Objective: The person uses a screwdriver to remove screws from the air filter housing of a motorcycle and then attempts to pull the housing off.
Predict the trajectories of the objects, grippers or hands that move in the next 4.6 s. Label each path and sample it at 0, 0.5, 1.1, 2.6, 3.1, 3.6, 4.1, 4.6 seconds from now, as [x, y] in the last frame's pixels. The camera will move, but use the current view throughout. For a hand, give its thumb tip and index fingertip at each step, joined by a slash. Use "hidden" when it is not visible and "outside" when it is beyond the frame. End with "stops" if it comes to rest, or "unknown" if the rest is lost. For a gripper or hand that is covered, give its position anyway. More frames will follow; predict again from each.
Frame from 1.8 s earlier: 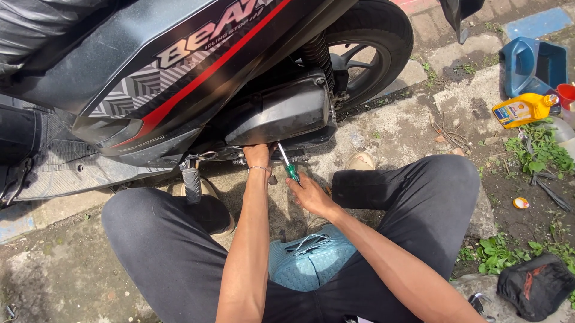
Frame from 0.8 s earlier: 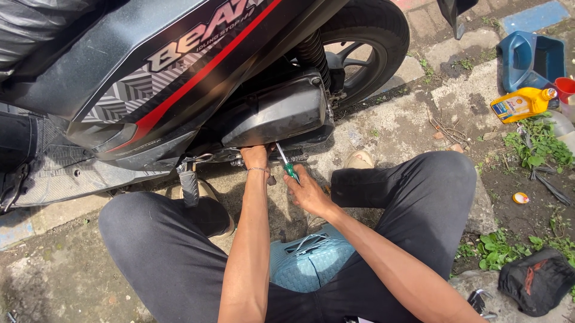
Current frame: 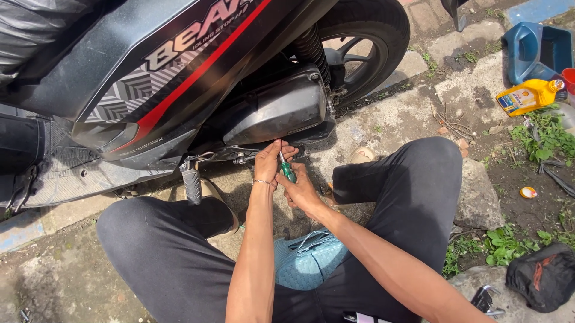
left hand: [279, 139]/[288, 143] [281, 144]/[291, 142] [283, 146]/[294, 151] [283, 150]/[284, 148] [281, 149]/[285, 148] [279, 143]/[286, 139] [269, 137]/[267, 129] [270, 143]/[270, 134]
right hand: [276, 174]/[287, 170] [289, 176]/[283, 173] [292, 171]/[282, 171] [281, 175]/[288, 169] [290, 174]/[283, 170] [292, 172]/[282, 172] [290, 173]/[284, 169] [286, 171]/[289, 169]

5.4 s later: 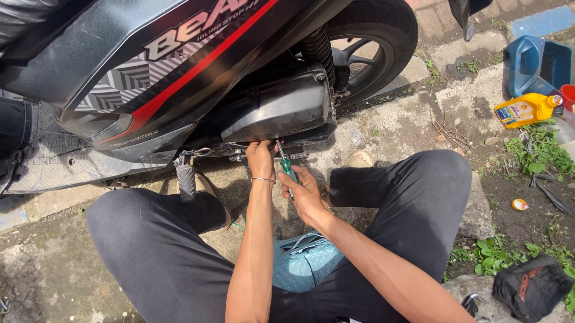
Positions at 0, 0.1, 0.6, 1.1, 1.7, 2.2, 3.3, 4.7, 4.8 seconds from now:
green-handled screwdriver: [286, 165] [289, 165] [286, 170] [277, 170] [275, 171] [277, 171] [278, 170] [284, 168] [284, 171]
left hand: [272, 140]/[272, 131] [269, 141]/[270, 133] [290, 165]/[286, 164] [282, 188]/[273, 178] [288, 191]/[281, 199] [293, 191]/[293, 199] [285, 190]/[275, 188] [290, 188]/[284, 187] [289, 188]/[291, 188]
right hand: [279, 172]/[283, 169] [287, 171]/[288, 168] [292, 163]/[287, 177] [274, 173]/[277, 171] [268, 173]/[270, 168] [271, 175]/[274, 170] [272, 178]/[281, 171] [278, 178]/[284, 170] [281, 178]/[285, 170]

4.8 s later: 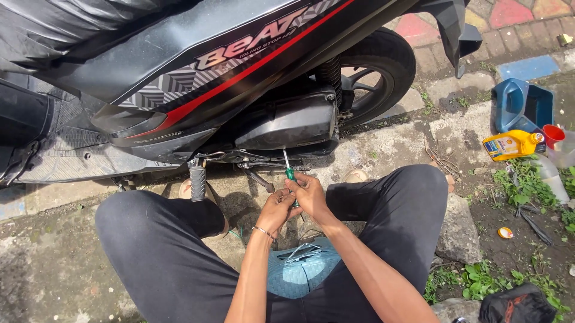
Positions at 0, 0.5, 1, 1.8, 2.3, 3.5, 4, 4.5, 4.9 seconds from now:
left hand: [294, 191]/[296, 191] [299, 193]/[290, 192] [288, 180]/[296, 181] [285, 189]/[282, 189] [283, 195]/[282, 195] [287, 191]/[294, 202] [288, 199]/[292, 202] [276, 179]/[279, 178] [278, 175]/[282, 169]
right hand: [287, 181]/[290, 175] [285, 178]/[288, 178] [291, 174]/[284, 175] [291, 163]/[278, 174] [270, 168]/[268, 177] [289, 160]/[274, 178] [279, 175]/[287, 175] [287, 165]/[284, 182] [285, 163]/[282, 180]

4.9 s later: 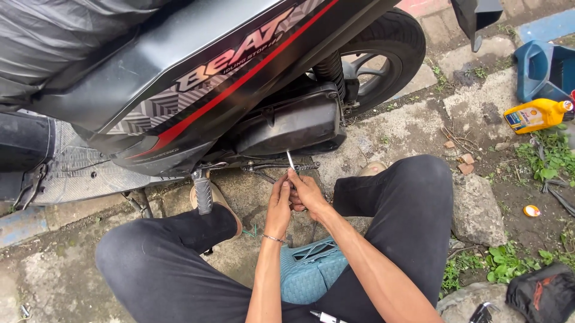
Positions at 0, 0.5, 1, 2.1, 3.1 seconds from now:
green-handled screwdriver: [294, 173] [295, 174] [294, 174] [296, 176] [299, 207]
left hand: [283, 183]/[287, 175] [291, 181]/[291, 172] [293, 182]/[293, 174] [291, 186]/[289, 175] [304, 209]/[303, 215]
right hand: [289, 169]/[287, 188] [288, 176]/[286, 188] [295, 168]/[292, 192] [288, 169]/[293, 191] [345, 194]/[346, 180]

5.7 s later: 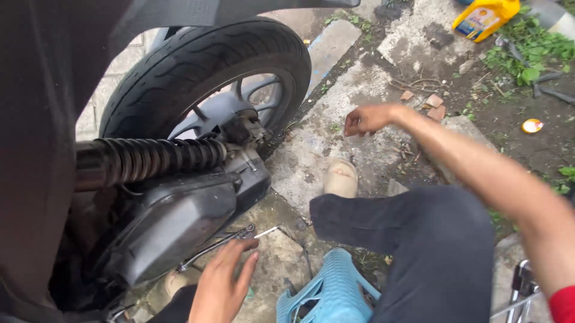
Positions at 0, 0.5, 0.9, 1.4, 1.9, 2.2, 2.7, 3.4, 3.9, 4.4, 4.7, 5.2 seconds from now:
small metal screw: hidden hidden hidden hidden [238, 303] outside [217, 322] [204, 307] [183, 171] [169, 169] stops
right hand: [345, 133]/[347, 133] [291, 147]/[288, 137] [300, 147]/[298, 136] [285, 175]/[283, 172] [252, 290]/[247, 272] outside/[212, 306] [219, 321]/[214, 312] [216, 310]/[208, 302] [184, 177]/[183, 168] [185, 169]/[173, 171] [182, 167]/[166, 168] [188, 166]/[168, 171]

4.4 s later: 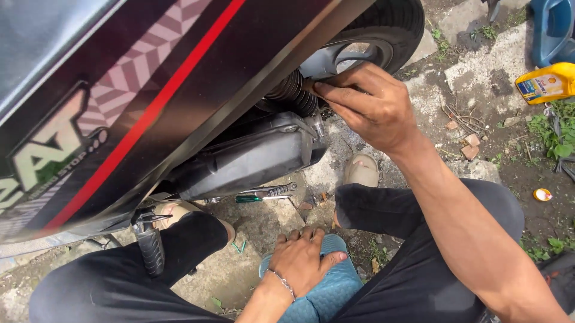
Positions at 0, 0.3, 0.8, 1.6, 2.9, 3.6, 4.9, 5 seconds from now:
small metal screw: [310, 84] [304, 85] [300, 89] [333, 90] [301, 91] [297, 94] hidden hidden
left hand: [343, 254]/[321, 231] [344, 253]/[322, 231] [344, 256]/[322, 232] [345, 259]/[323, 233] [333, 261]/[319, 234] stops
right hand: [320, 92]/[317, 88] [315, 89]/[312, 82] [316, 91]/[305, 86] [332, 93]/[338, 88] [313, 97]/[308, 91] [310, 93]/[306, 87] [365, 76]/[364, 76] [361, 75]/[366, 67]

